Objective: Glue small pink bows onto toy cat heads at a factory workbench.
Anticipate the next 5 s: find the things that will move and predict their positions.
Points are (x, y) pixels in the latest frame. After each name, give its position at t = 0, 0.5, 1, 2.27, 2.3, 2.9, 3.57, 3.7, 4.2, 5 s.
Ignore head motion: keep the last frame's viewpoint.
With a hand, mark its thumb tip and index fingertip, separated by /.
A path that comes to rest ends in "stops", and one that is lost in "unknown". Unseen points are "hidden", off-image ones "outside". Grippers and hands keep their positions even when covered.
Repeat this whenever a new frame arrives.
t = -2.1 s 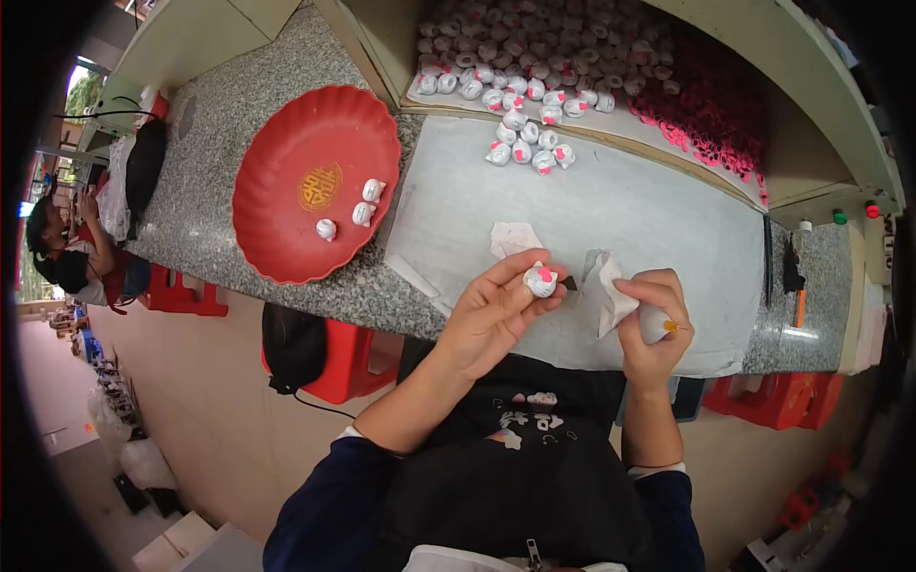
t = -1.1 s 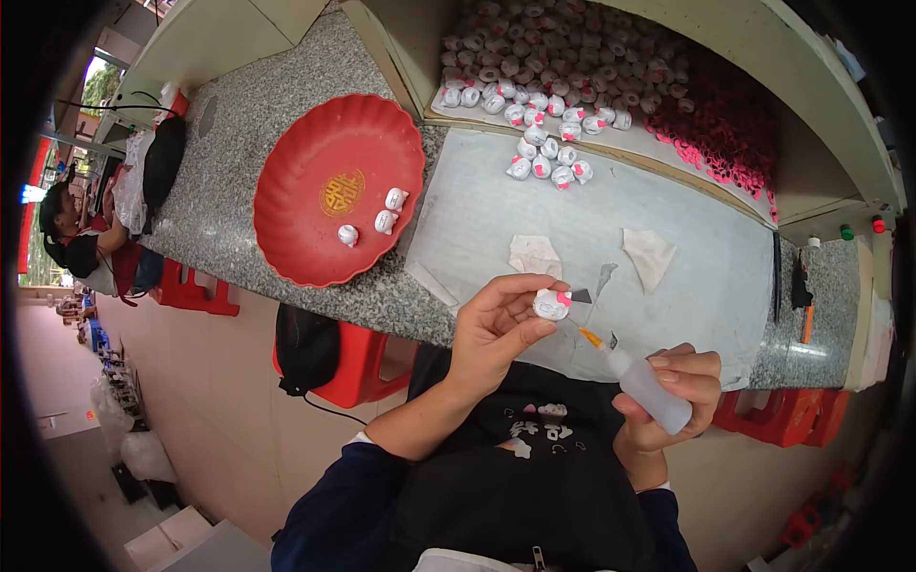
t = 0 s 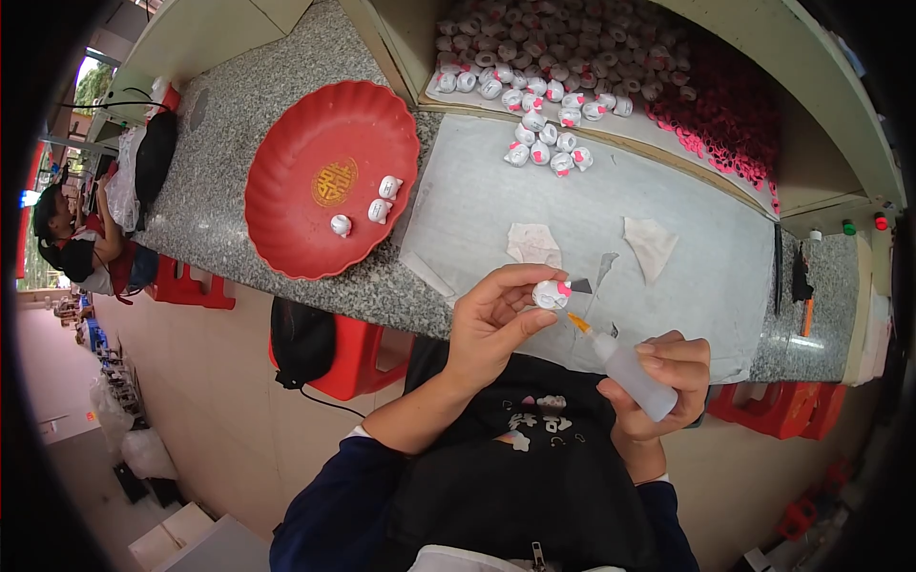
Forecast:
glue bottle with orange nozzle: (637, 378) (628, 381) (679, 305) (627, 320) (627, 320) (600, 326) (601, 318) (602, 318) (609, 312) (591, 294)
white toy cat head: (551, 295) (550, 298) (518, 256) (568, 303) (568, 302) (552, 298) (547, 305) (547, 307) (539, 318) (369, 196)
left hand: (553, 320)/(547, 270) (548, 320)/(551, 283) (510, 283)/(499, 242) (551, 315)/(559, 283) (552, 317)/(561, 285) (538, 312)/(541, 274) (537, 321)/(546, 286) (537, 323)/(545, 287) (542, 322)/(550, 286) (385, 208)/(381, 187)
right hand: (587, 388)/(647, 363) (579, 391)/(638, 367) (660, 310)/(685, 281) (580, 322)/(593, 313) (579, 321)/(592, 314) (554, 331)/(570, 290) (555, 318)/(562, 288) (556, 318)/(561, 288) (564, 326)/(570, 295) (564, 307)/(568, 266)

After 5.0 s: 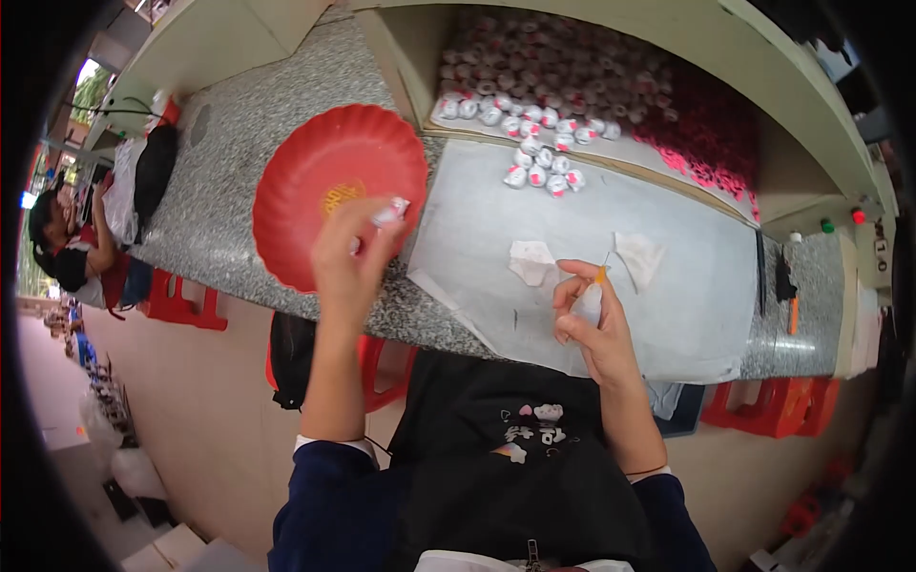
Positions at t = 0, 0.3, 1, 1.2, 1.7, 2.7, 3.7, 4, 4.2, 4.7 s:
glue bottle with orange nozzle: (588, 303) (670, 334) (572, 332) (565, 339) (551, 371) (659, 319) (658, 393) stops
crumpled pinkish-white tissue: (531, 262) (531, 262) (579, 269) (581, 277) (482, 202) (527, 282) stops
white toy cat head: (388, 213) (340, 192) stops
white toy cat head: (515, 176) (515, 176) (515, 176) (515, 176) (515, 176) (549, 258) (574, 317) (573, 317) (572, 317) (578, 323)
left hand: (395, 226)/(391, 207) (413, 230)/(413, 212) (551, 283)/(560, 282) (556, 286)/(564, 287) (460, 209)/(471, 191) (552, 273)/(554, 258) (572, 341)/(571, 295) (575, 342)/(570, 297) (574, 343)/(568, 298) (578, 346)/(577, 302)
right hand: (564, 316)/(566, 278) (669, 329)/(662, 312) (568, 305)/(559, 302) (565, 305)/(553, 304) (543, 345)/(536, 353) (656, 336)/(672, 292) (625, 428)/(679, 385) (624, 427)/(677, 388) (621, 418)/(684, 390) (618, 418)/(682, 392)

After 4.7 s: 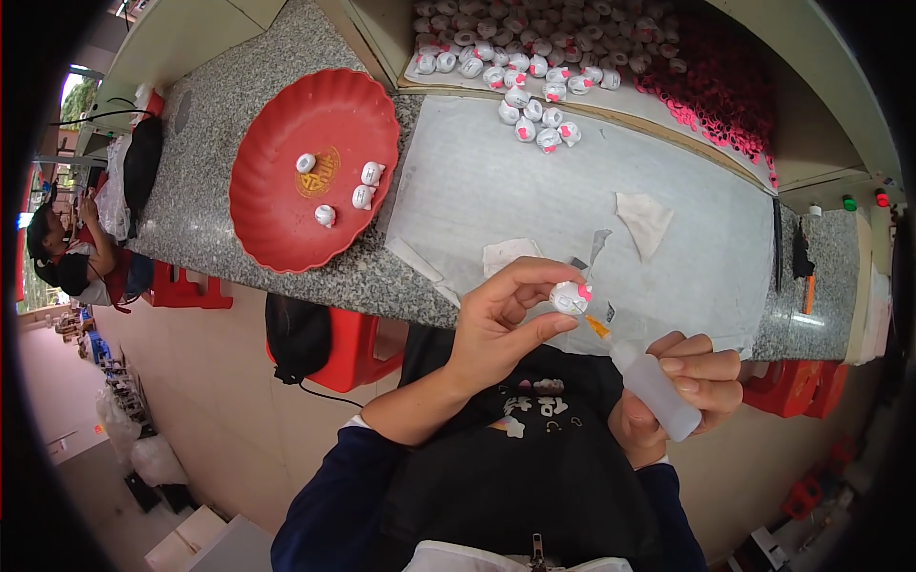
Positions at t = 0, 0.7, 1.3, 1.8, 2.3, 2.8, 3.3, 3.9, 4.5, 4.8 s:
glue bottle with orange nozzle: (655, 392) (665, 379) (691, 108) (709, 157) (663, 302) (634, 297) (621, 303) (626, 294) (632, 325) (583, 289)
white toy cat head: (570, 297) (573, 293) (521, 241) (528, 251) (549, 264) (565, 282) (567, 292) (568, 278) (573, 319) (460, 232)
tiny pink toy sunglasses: hidden hidden hidden (667, 146) (601, 292) (565, 293) (566, 305) (564, 291) (451, 217) (398, 184)
left hand: (569, 324)/(569, 273) (568, 318)/(574, 276) (524, 270)/(508, 219) (532, 278)/(520, 227) (548, 287)/(542, 241) (557, 298)/(563, 271) (553, 311)/(560, 272) (555, 297)/(563, 260) (561, 337)/(565, 300) (455, 245)/(440, 220)
right hand: (608, 413)/(685, 389) (629, 400)/(690, 369) (678, 109)/(687, 90) (672, 141)/(673, 144) (611, 291)/(619, 285) (580, 290)/(593, 282) (564, 312)/(574, 266) (578, 294)/(573, 261) (582, 330)/(582, 300) (547, 306)/(558, 234)

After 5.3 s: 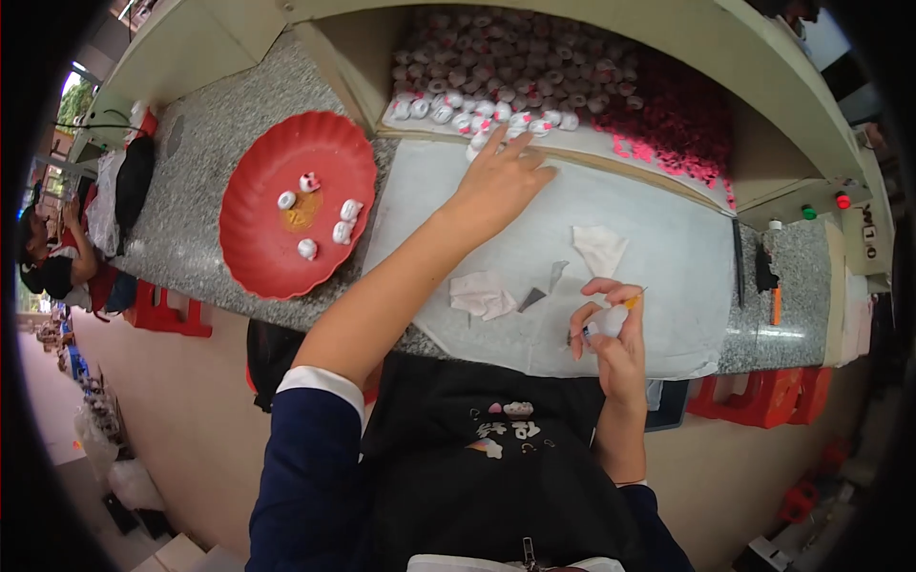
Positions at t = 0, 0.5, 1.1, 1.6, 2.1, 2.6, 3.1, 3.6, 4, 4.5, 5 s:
glue bottle with orange nozzle: (607, 322) (640, 305) (588, 374) (583, 376) (588, 380) (585, 377) (582, 374) (576, 374) (583, 371) (642, 176) (646, 198)
white toy cat head: (507, 215) (489, 262) (493, 299) (495, 300) (498, 301) (497, 306) (496, 304) (499, 308) (501, 303) (434, 267) (454, 273)
left hand: (520, 183)/(538, 168) (507, 279)/(512, 244) (496, 319)/(489, 275) unknown
right hand: (590, 337)/(606, 290) (629, 328)/(644, 288) (556, 398)/(609, 361) (541, 399)/(601, 367) (549, 399)/(606, 370) (545, 398)/(602, 368) (543, 395)/(600, 364) (538, 394)/(595, 362) (543, 388)/(598, 358) (631, 183)/(636, 160) (620, 196)/(620, 186)

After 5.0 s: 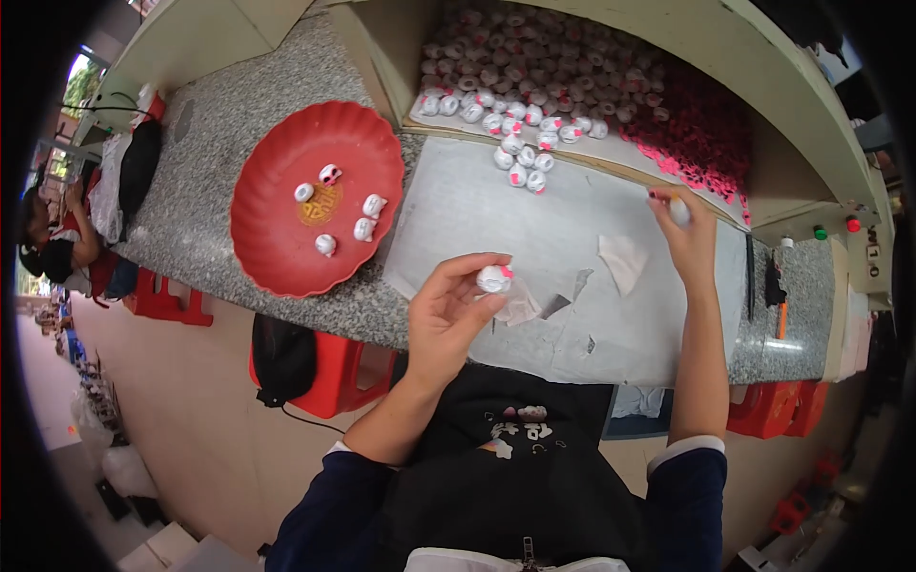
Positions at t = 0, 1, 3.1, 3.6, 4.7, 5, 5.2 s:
glue bottle with orange nozzle: (678, 212) (601, 332) (621, 327) (675, 353) (627, 399) stops
white toy cat head: (494, 279) (540, 319) (331, 154) stops
white toy cat head: (537, 182) (537, 182) hidden (545, 298) (536, 319) stops
tiny pink toy sunglasses: (655, 194) (541, 330) hidden hidden hidden hidden hidden
left hand: (503, 303)/(492, 258) (539, 339)/(543, 307) (540, 196)/(534, 179) (540, 317)/(535, 281) (538, 345)/(530, 295) (542, 347)/(537, 298) (542, 348)/(543, 302)
right hand: (653, 208)/(654, 198) (554, 330)/(572, 319) (616, 336)/(623, 296) (659, 357)/(683, 332) (587, 414)/(641, 391) stops

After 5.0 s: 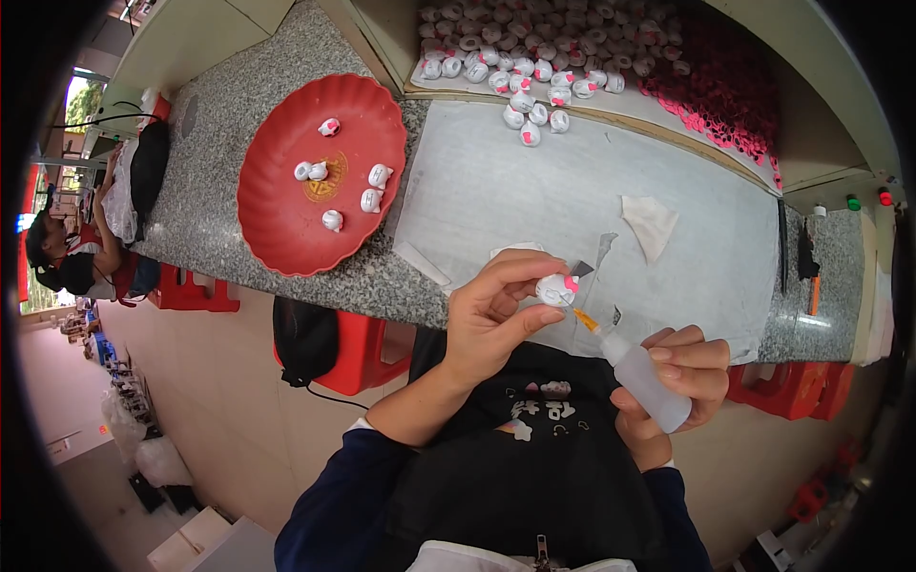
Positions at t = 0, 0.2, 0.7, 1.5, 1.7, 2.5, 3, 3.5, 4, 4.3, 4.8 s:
glue bottle with orange nozzle: (646, 383) (649, 384) (650, 369) (675, 151) (691, 152) (637, 290) (622, 309) (623, 307) (616, 312) (612, 312) (631, 290)
white toy cat head: (557, 290) (556, 290) (559, 285) (496, 231) (507, 236) (565, 278) (562, 284) (573, 301) (563, 300) (555, 308) (269, 142)
tiny pink toy sunglasses: hidden hidden hidden hidden hidden (572, 294) (566, 296) (572, 314) (557, 311) hidden hidden
left hand: (560, 319)/(553, 265) (560, 321)/(560, 270) (556, 313)/(561, 272) (504, 258)/(487, 203) (515, 263)/(500, 207) (555, 296)/(560, 262) (556, 304)/(558, 263) (557, 321)/(569, 287) (561, 322)/(563, 283) (553, 330)/(553, 298) (535, 149)/(529, 122)
right hand: (606, 399)/(667, 373) (604, 398)/(666, 373) (614, 385)/(671, 355) (675, 151)/(675, 132) (681, 152)/(680, 135) (590, 296)/(599, 289) (576, 310)/(598, 276) (576, 318)/(585, 287) (574, 318)/(580, 291) (565, 321)/(571, 290) (617, 309)/(634, 257)

